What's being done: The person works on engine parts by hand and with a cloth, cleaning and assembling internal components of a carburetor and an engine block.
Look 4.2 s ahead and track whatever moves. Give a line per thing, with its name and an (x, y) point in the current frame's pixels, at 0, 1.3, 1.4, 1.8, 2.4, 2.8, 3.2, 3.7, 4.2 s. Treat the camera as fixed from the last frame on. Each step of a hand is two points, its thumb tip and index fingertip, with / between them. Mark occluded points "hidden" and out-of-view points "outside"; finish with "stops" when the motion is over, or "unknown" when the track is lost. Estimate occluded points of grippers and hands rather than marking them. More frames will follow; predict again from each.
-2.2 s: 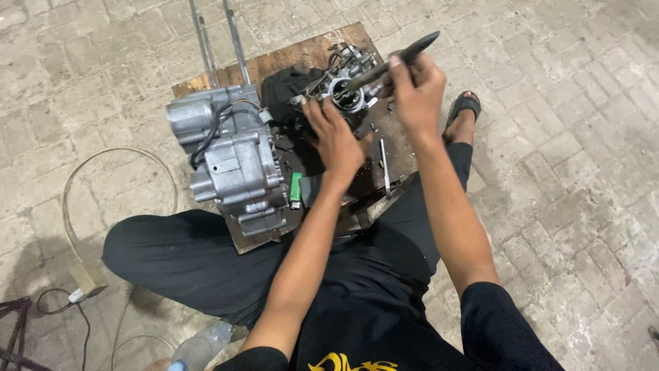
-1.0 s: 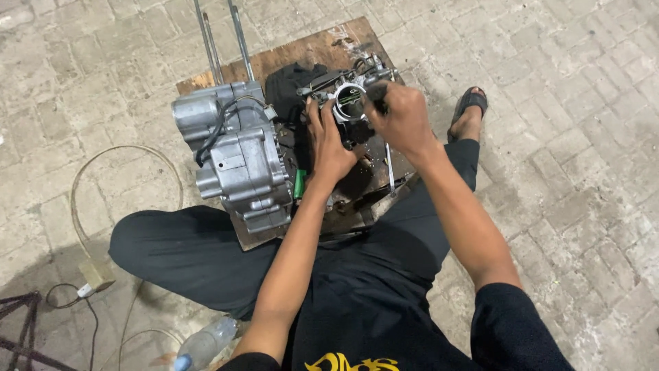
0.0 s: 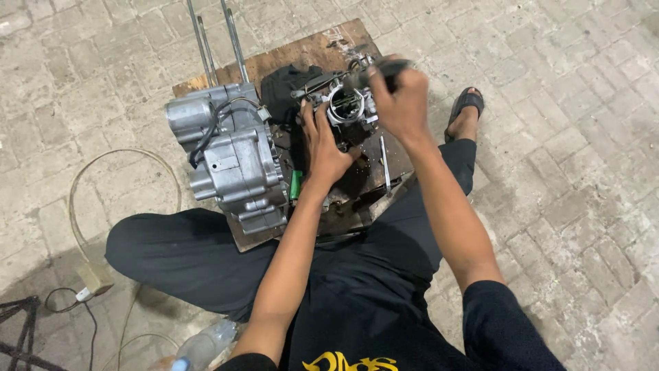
dark-handled paintbrush: (375, 72) (373, 52) (373, 53) (412, 50) (382, 54) (397, 50) (393, 53) (443, 32) (418, 45)
metal carburetor: (347, 101) (350, 90) (350, 94) (357, 89) (351, 97) (349, 93) (350, 93) (348, 90) (348, 95)
left hand: (362, 147)/(328, 101) (346, 161)/(349, 90) (331, 122)/(325, 60) (350, 98)/(340, 58) (341, 111)/(335, 79) (340, 108)/(319, 97) (340, 107)/(324, 84) (307, 77)/(312, 90) (311, 77)/(313, 86)
right hand: (368, 73)/(368, 84) (357, 62)/(356, 64) (356, 56)/(357, 56) (390, 57)/(396, 59) (370, 54)/(375, 60) (373, 48)/(377, 56) (376, 48)/(378, 57) (422, 22)/(422, 32) (391, 40)/(393, 49)

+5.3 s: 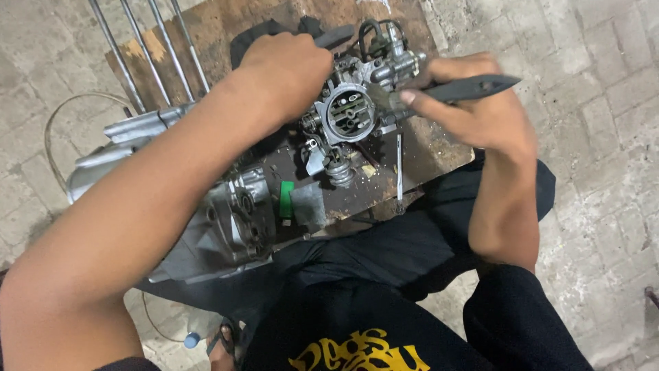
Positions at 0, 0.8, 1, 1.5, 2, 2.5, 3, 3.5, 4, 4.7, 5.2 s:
dark-handled paintbrush: (443, 94) (431, 93) (425, 95) (422, 93) (432, 103) (452, 107) (447, 108) (406, 86) hidden hidden hidden
left hand: (292, 73)/(300, 88) (337, 155)/(323, 75) (337, 144)/(318, 87) (324, 124)/(324, 71) (309, 114)/(321, 90) (309, 113)/(310, 98) (313, 115)/(315, 94) (313, 118)/(319, 92) (316, 117)/(318, 96) (323, 123)/(321, 91) (324, 125)/(321, 94)
right hand: (404, 92)/(415, 102) (397, 93)/(411, 109) (382, 100)/(399, 116) (383, 93)/(392, 109) (382, 112)/(394, 125) (399, 118)/(410, 126) (431, 126)/(426, 123) (432, 72)/(430, 82) (394, 180)/(405, 165) (376, 162)/(384, 149) (375, 173)/(380, 162)

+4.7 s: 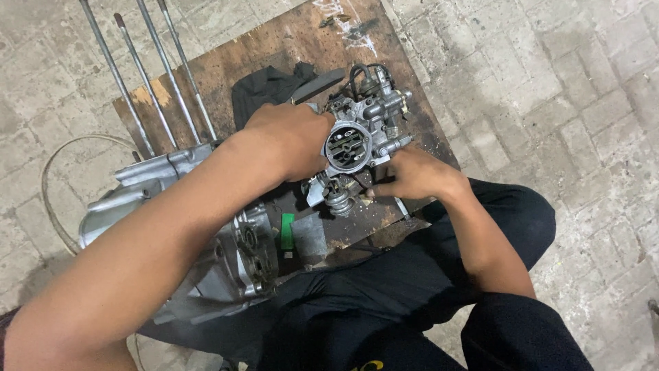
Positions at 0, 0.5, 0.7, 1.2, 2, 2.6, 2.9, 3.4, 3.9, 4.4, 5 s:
small yellowish sandpaper scrap: (367, 198) hidden hidden hidden (393, 151) (384, 144) (384, 144) hidden hidden hidden hidden
left hand: (322, 162)/(318, 133) (323, 164)/(318, 136) (323, 162)/(317, 136) (324, 159)/(317, 134) (376, 179)/(374, 148) (377, 147)/(378, 136) (382, 146)/(371, 138) (373, 148)/(370, 138) (374, 148)/(374, 138) (375, 150)/(376, 141) (378, 135)/(387, 147)
right hand: (372, 195)/(379, 182) (371, 205)/(376, 194) (376, 209)/(379, 199) (371, 201)/(366, 190) (389, 159)/(397, 154) (383, 150)/(392, 144) (385, 149)/(396, 139) (375, 154)/(384, 142) (375, 150)/(386, 143) (375, 151)/(387, 145) (384, 169)/(387, 151)

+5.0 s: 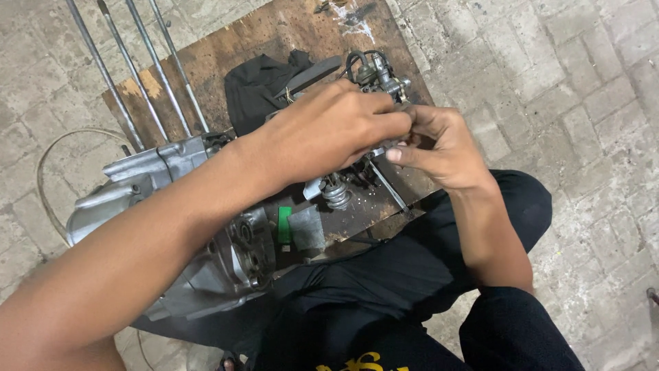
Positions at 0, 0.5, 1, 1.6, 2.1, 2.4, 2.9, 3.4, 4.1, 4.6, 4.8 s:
left hand: (378, 120)/(388, 132) (364, 123)/(379, 127) (366, 122)/(369, 126) (367, 119)/(371, 126) (368, 124)/(368, 128) (366, 129)/(370, 126) (361, 118)/(373, 119) (376, 130)/(373, 119) (395, 135)/(387, 112) (393, 94)/(375, 113) (397, 96)/(378, 110)
right hand: (385, 156)/(388, 137) (378, 144)/(389, 135) (376, 134)/(387, 133) (379, 133)/(388, 134) (376, 141)/(390, 139) (375, 140)/(393, 138) (385, 129)/(384, 126) (392, 124)/(384, 120) (395, 116)/(385, 110) (391, 114)/(383, 95) (397, 112)/(390, 97)

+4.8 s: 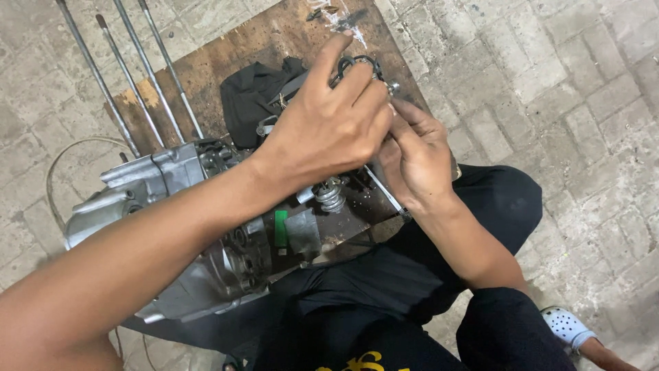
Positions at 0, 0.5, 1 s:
small yellowish sandpaper scrap: hidden (364, 147) (363, 167)
left hand: (382, 97)/(364, 112) (358, 155)/(341, 150) (360, 171)/(348, 159)
right hand: (384, 113)/(377, 98) (367, 143)/(370, 140) (366, 159)/(365, 160)

